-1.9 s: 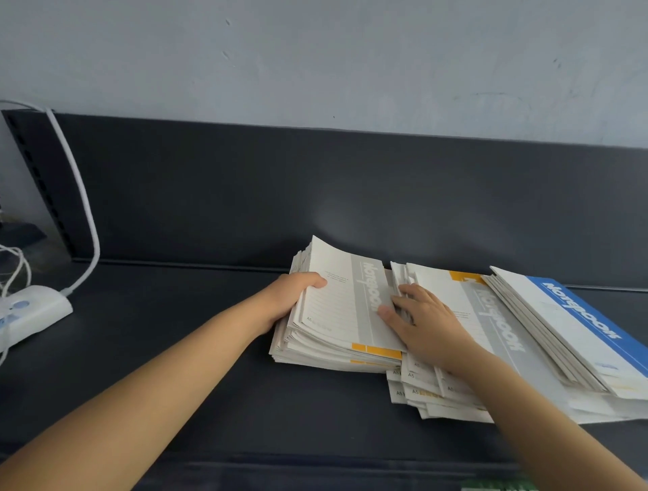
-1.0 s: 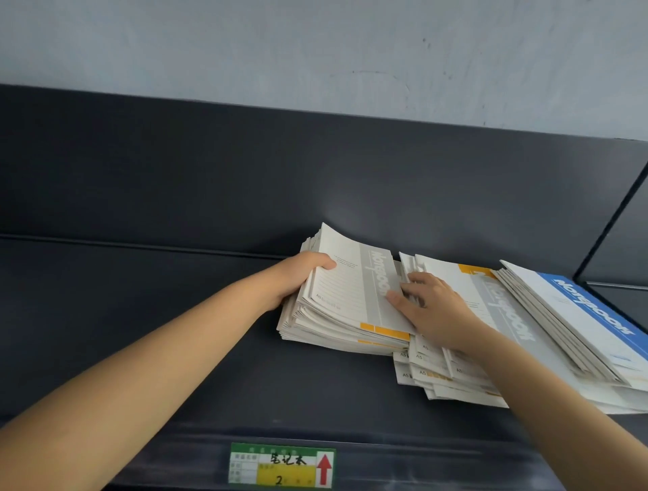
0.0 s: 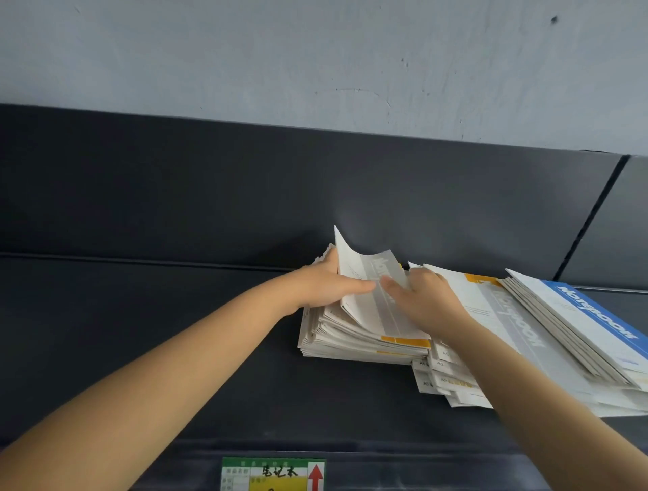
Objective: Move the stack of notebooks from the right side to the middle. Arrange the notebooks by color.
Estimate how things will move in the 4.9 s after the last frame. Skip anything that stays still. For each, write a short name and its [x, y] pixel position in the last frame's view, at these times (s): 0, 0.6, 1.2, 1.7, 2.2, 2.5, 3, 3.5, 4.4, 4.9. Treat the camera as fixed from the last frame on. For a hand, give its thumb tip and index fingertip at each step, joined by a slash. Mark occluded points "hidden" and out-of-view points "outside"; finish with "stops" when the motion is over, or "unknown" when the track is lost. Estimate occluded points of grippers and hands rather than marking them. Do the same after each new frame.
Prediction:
gray-striped notebook: [378, 294] [190, 246] [98, 304] stops
yellow-striped notebook: [400, 341] [400, 341] [400, 341] [400, 341] [342, 289] [282, 261] [243, 309] [225, 305] [156, 307] [132, 304]
blue-striped notebook: hidden hidden hidden hidden hidden [358, 308] [345, 292] [335, 291] [257, 282] [236, 309]
left hand: [377, 282]/[349, 247] [159, 235]/[169, 236] [78, 304]/[92, 279] [208, 288]/[208, 273] [311, 275]/[299, 288] [234, 256]/[242, 262] [243, 278]/[237, 268] [245, 321]/[250, 291] [161, 329]/[165, 280] [152, 324]/[154, 277]
right hand: [383, 274]/[408, 300] [224, 250]/[241, 220] [131, 312]/[162, 301] [265, 256]/[293, 248] [345, 282]/[330, 291] [313, 277]/[338, 284] [308, 283]/[352, 278] [287, 281]/[333, 284] [225, 297]/[229, 274] [170, 329]/[215, 307]

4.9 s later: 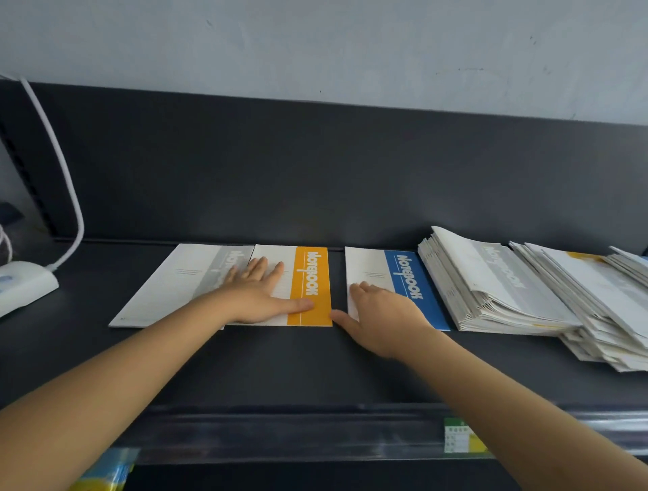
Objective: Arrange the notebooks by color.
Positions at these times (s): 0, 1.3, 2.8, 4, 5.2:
gray-striped notebook: [501, 275] [250, 243] [174, 280] hidden hidden
gray-striped notebook: hidden [483, 274] [282, 277] [186, 286] [186, 286]
gray-striped notebook: hidden hidden [485, 278] [493, 281] [448, 217]
left hand: [311, 303]/[282, 260] [224, 233]/[235, 226] [269, 265]/[270, 247] [326, 252]/[308, 237] [400, 238]/[396, 261]
right hand: [331, 308]/[353, 287] [274, 239]/[309, 210] [238, 283]/[269, 280] [414, 251]/[437, 256] [467, 233]/[461, 238]

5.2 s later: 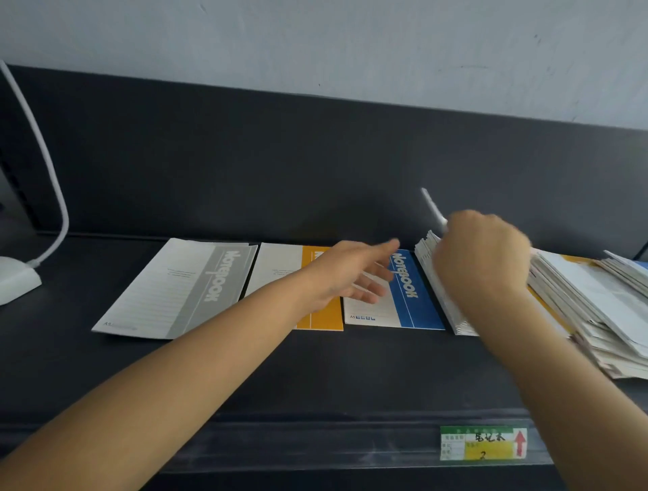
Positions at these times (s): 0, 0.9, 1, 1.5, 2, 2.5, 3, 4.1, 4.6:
gray-striped notebook: [451, 223] [172, 290] [180, 289] [166, 284] [166, 284] [166, 284] hidden hidden hidden
gray-striped notebook: hidden [457, 274] [457, 274] [486, 282] [434, 276] [294, 260] [156, 277] [161, 284] [161, 284]
gray-striped notebook: hidden hidden hidden hidden [471, 280] [471, 280] [471, 280] [473, 283] [380, 253]
left hand: [399, 242]/[394, 264] [168, 279]/[150, 255] [166, 284]/[142, 256] [329, 257]/[323, 227] [410, 257]/[410, 253] [255, 224]/[259, 221] [124, 241]/[122, 241] [452, 268]/[446, 273] [360, 240]/[350, 217]
right hand: [467, 238]/[462, 243] [253, 278]/[242, 265] [260, 273]/[255, 262] [473, 287]/[476, 290] [410, 279]/[404, 286] [333, 241]/[338, 235] [215, 273]/[215, 275] [500, 274]/[505, 266] [427, 249]/[415, 246]

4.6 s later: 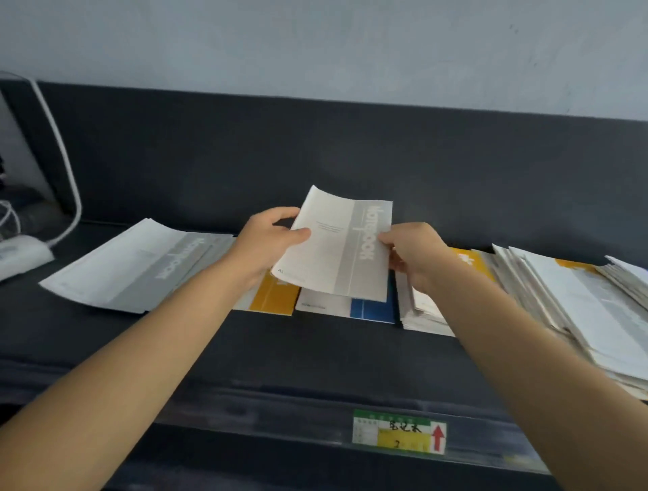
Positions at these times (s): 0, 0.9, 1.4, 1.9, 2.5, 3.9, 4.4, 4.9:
gray-striped notebook: [336, 245] [164, 263] [159, 260] stops
yellow-striped notebook: [456, 278] [456, 278] [456, 278] [458, 285] [390, 242] [251, 277] stops
yellow-striped notebook: hidden hidden hidden hidden [455, 302] [450, 282] [404, 265] [264, 257]
left hand: [309, 230]/[306, 210] [140, 247]/[152, 241] [243, 225]/[244, 220] [421, 264]/[405, 260] [369, 238]/[371, 227] [426, 281]/[405, 281] [390, 257]/[384, 253] [245, 250]/[253, 242]
right hand: [385, 244]/[374, 240] [169, 259]/[199, 249] [259, 232]/[264, 232] [464, 274]/[487, 272] [412, 252]/[430, 247] [460, 280]/[492, 287] [410, 269]/[425, 280] [322, 247]/[339, 237]

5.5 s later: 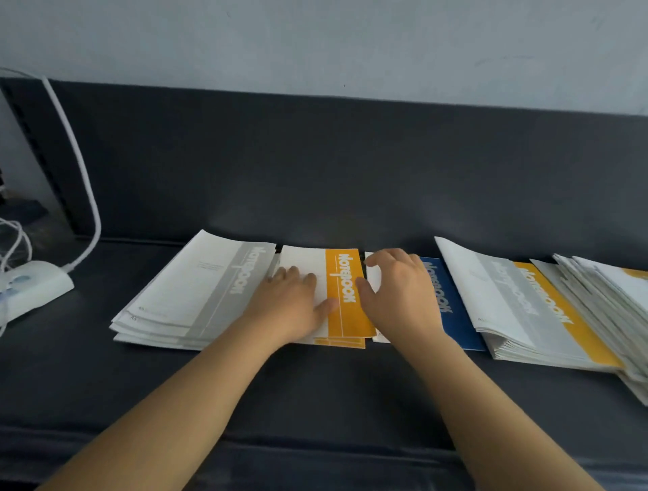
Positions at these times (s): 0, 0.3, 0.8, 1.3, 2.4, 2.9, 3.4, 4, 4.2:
pair of gray-striped notebooks: [506, 297] [506, 301] [479, 283] [368, 253] [210, 282] [197, 280] stops
yellow-striped notebook: hidden hidden hidden [530, 303] [530, 303] [530, 303] [517, 299] [464, 277] [408, 258]
left hand: [337, 297]/[312, 275] [383, 284]/[365, 275] [449, 284]/[450, 280] [320, 250]/[324, 253] [194, 280]/[193, 266] [341, 270]/[315, 229] [529, 303]/[477, 281] [439, 279]/[429, 236] [373, 260]/[368, 220]
right hand: [358, 270]/[365, 250] [461, 303]/[482, 266] [503, 286]/[544, 307] [427, 256]/[419, 246] [235, 275]/[249, 287] [405, 265]/[422, 264] [513, 302]/[546, 308] [470, 287]/[479, 288] [435, 280]/[447, 279]

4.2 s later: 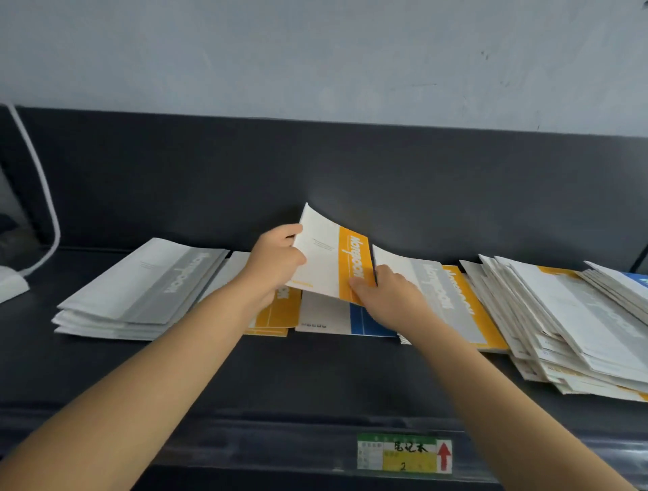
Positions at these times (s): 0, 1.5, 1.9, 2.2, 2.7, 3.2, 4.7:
yellow-striped notebook: [332, 257] [253, 293] stops
gray-striped notebook: [430, 292] [302, 272] [191, 270] [152, 285] [150, 285] [150, 285] hidden
gray-striped notebook: hidden [417, 297] [417, 297] [417, 297] [417, 297] [426, 294] [139, 279]
left hand: [299, 258]/[299, 224] [280, 255]/[287, 249] [167, 253]/[173, 245] [155, 264]/[127, 238] [309, 272]/[289, 248] [412, 301]/[396, 277] [175, 280]/[188, 250]
right hand: [354, 275]/[372, 276] [282, 259]/[295, 267] [221, 270]/[243, 253] [173, 270]/[203, 264] [323, 257]/[336, 259] [447, 300]/[465, 305] [233, 274]/[247, 260]

